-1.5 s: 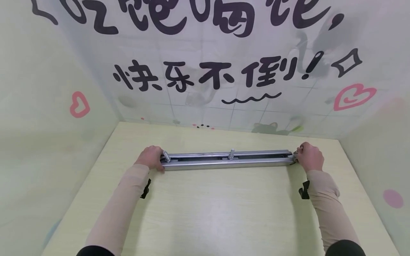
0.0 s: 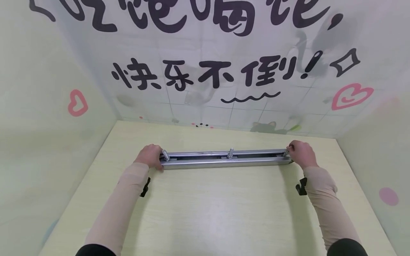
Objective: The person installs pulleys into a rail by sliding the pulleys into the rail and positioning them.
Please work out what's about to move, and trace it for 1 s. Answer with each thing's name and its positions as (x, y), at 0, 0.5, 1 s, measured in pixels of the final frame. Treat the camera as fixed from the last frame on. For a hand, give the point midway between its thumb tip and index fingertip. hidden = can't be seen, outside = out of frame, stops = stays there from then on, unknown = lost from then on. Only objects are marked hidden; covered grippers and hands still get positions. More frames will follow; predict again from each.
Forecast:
metal pulley with bolt: (287, 152) (280, 153) (278, 154)
right hand: (283, 148) (275, 149) (274, 150)

